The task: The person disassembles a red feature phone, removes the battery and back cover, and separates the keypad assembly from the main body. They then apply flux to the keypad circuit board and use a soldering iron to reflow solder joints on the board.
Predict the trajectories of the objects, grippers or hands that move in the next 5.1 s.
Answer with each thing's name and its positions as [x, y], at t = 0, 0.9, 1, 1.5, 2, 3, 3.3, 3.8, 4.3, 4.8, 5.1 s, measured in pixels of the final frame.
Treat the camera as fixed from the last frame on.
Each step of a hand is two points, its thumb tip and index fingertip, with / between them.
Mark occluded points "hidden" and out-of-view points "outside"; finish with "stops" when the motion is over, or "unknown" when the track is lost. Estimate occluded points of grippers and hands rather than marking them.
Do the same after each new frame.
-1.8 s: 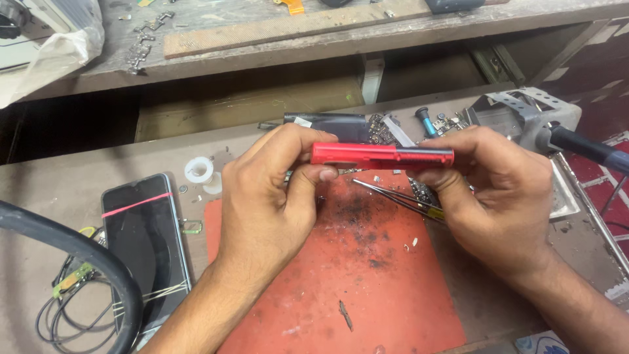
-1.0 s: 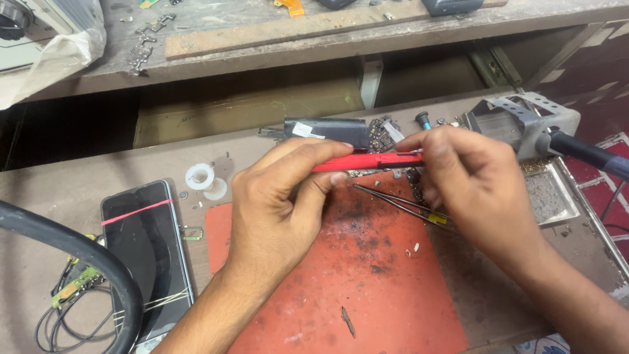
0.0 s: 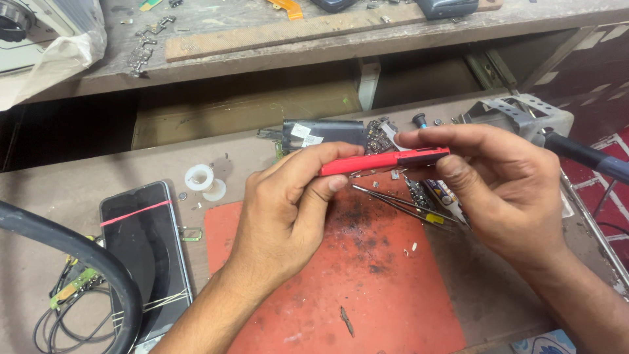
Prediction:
red feature phone: [383, 160] [382, 159] [379, 157] [336, 113] [336, 132] [270, 103] [274, 104] [282, 127] [314, 146] [355, 170] [359, 173]
black back cover with camera cutout: [324, 134] [324, 134] [324, 134] [324, 134] [324, 134] [323, 134] [344, 118] [401, 126] [394, 112] [358, 151] [361, 153]
left hand: [335, 173]/[353, 149] [332, 167]/[343, 144] [332, 165]/[337, 147] [303, 130]/[300, 118] [300, 142]/[300, 124] [242, 121]/[233, 108] [246, 121]/[237, 108] [253, 124]/[245, 110] [281, 138]/[275, 101] [343, 176]/[327, 113] [347, 182]/[330, 119]
right hand: [442, 156]/[426, 131] [453, 140]/[427, 127] [427, 172]/[421, 136] [439, 122]/[445, 75] [397, 143]/[391, 95] [349, 155]/[326, 106] [388, 123]/[361, 103] [409, 134]/[400, 127] [436, 119]/[395, 113] [377, 182]/[365, 133] [385, 184]/[370, 134]

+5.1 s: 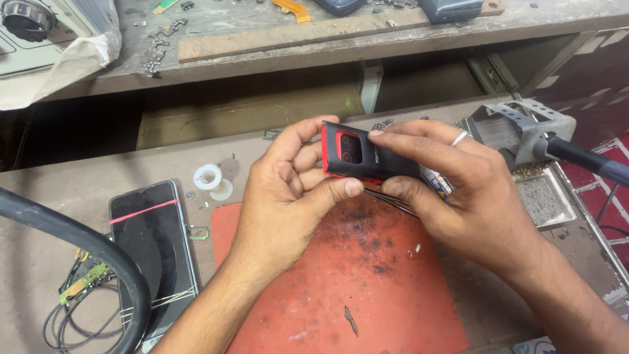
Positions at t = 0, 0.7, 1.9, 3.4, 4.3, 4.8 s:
red feature phone: [366, 175] [366, 165] [378, 175] [372, 168] [381, 152] [377, 158]
black back cover with camera cutout: [370, 155] [372, 158] [386, 161] [386, 159] [403, 141] [385, 166]
left hand: [354, 184]/[338, 122] [358, 187]/[342, 126] [361, 188]/[369, 151] [350, 172]/[352, 151] [346, 166]/[339, 149] [343, 162]/[345, 154]
right hand: [391, 186]/[377, 137] [392, 191]/[375, 143] [435, 147]/[418, 141] [427, 160]/[415, 144] [421, 149]/[421, 123] [424, 160]/[417, 141]

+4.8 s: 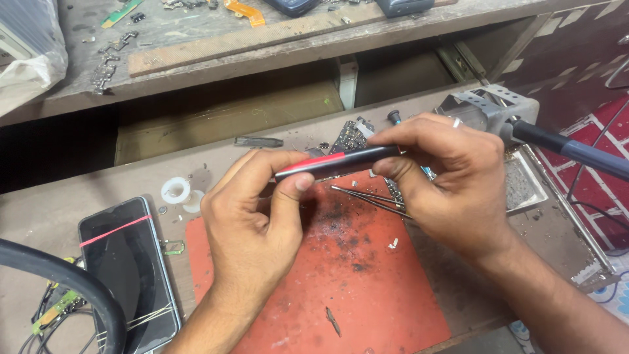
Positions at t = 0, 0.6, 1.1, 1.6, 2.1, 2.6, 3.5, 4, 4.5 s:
red feature phone: [339, 160] [351, 176] [350, 172] [348, 172] [361, 180] [353, 177] [345, 178] stops
black back cover with camera cutout: [344, 168] [356, 163] [348, 165] [351, 162] [352, 172] [353, 182] [341, 168] [344, 170] [346, 165]
left hand: [304, 167]/[306, 159] [335, 186]/[327, 158] [324, 175]/[322, 160] [323, 171]/[319, 153] [355, 207]/[349, 180] [342, 192]/[336, 171] [337, 186]/[332, 155] [344, 188]/[336, 160] [337, 182]/[330, 156]
right hand: [386, 158]/[376, 140] [399, 151]/[378, 143] [379, 176]/[370, 155] [380, 171]/[367, 142] [393, 154]/[372, 152] [377, 177]/[371, 159] [365, 184]/[357, 155] [374, 172]/[366, 163] [368, 175]/[356, 148]

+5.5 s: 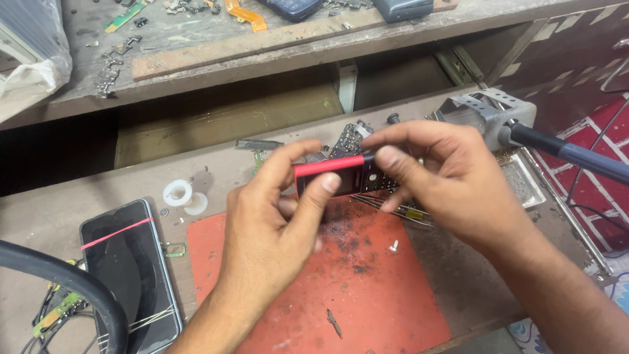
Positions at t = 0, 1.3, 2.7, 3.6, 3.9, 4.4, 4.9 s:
red feature phone: [354, 173] [335, 140] outside outside outside outside hidden
dark gray feature phone: [403, 9] [403, 9] [403, 9] outside outside [377, 184] [346, 195]
dark gray back cover: hidden outside hidden outside outside [369, 179] [337, 181]
left hand: [327, 185]/[317, 156] [352, 189]/[302, 108] [329, 181]/[299, 119] [330, 181]/[305, 121] [329, 185]/[303, 122] [295, 167]/[293, 131] [301, 198]/[287, 145]
right hand: [382, 156]/[365, 144] [373, 172]/[353, 138] outside [370, 15]/outside outside [364, 216]/[391, 151] [351, 224]/[367, 160]

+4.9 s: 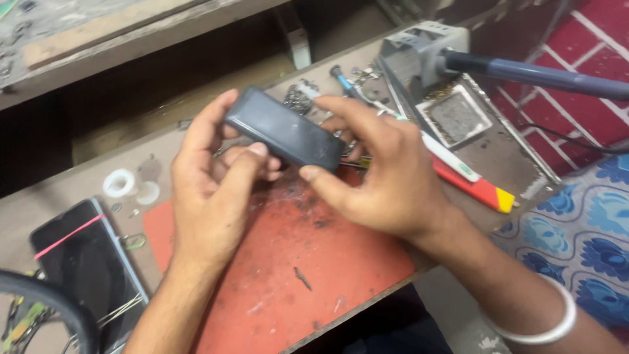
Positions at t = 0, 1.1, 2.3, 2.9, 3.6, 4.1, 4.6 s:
dark gray feature phone: [285, 131] [240, 137] [268, 116] [242, 118] [255, 120] [256, 118] [251, 120]
dark gray back cover: [288, 127] [277, 132] [309, 122] [266, 119] [275, 120] stops
left hand: [253, 151]/[232, 96] [291, 152]/[233, 51] [293, 141]/[311, 94] [291, 151]/[221, 66] [307, 166]/[233, 56] [311, 166]/[236, 54] [307, 166]/[240, 53]
right hand: [309, 172]/[317, 99] [325, 188]/[305, 128] [324, 112]/[293, 90] [338, 171]/[323, 160] [345, 178]/[340, 179] [340, 177]/[343, 179] [333, 179]/[336, 172]

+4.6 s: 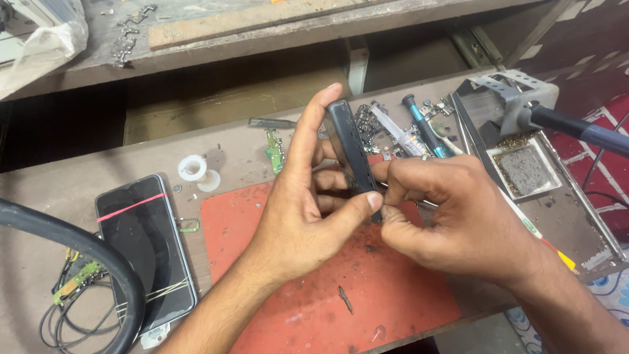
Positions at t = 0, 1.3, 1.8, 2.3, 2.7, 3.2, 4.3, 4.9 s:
dark gray feature phone: [354, 159] [310, 161] [312, 158] [315, 157] [318, 151] [323, 130] [308, 131] [316, 136]
dark gray back cover: [360, 157] [426, 90] [417, 106] [410, 108] stops
metal tweezers: [401, 191] [401, 191] [401, 191] [401, 191] [401, 191] [401, 191] [462, 88] [472, 107]
left hand: [372, 200]/[326, 88] [281, 131]/[294, 94] [279, 136]/[289, 92] [276, 130]/[293, 88] [287, 136]/[288, 81] [317, 146]/[259, 66] [318, 153]/[250, 83] [326, 164]/[260, 82]
right hand: [393, 214]/[397, 208] [482, 79]/[479, 64] [452, 106]/[464, 105] [381, 169]/[378, 132] [345, 221]/[346, 148] [478, 106]/[465, 93] [433, 104]/[437, 86] [424, 118]/[440, 102]

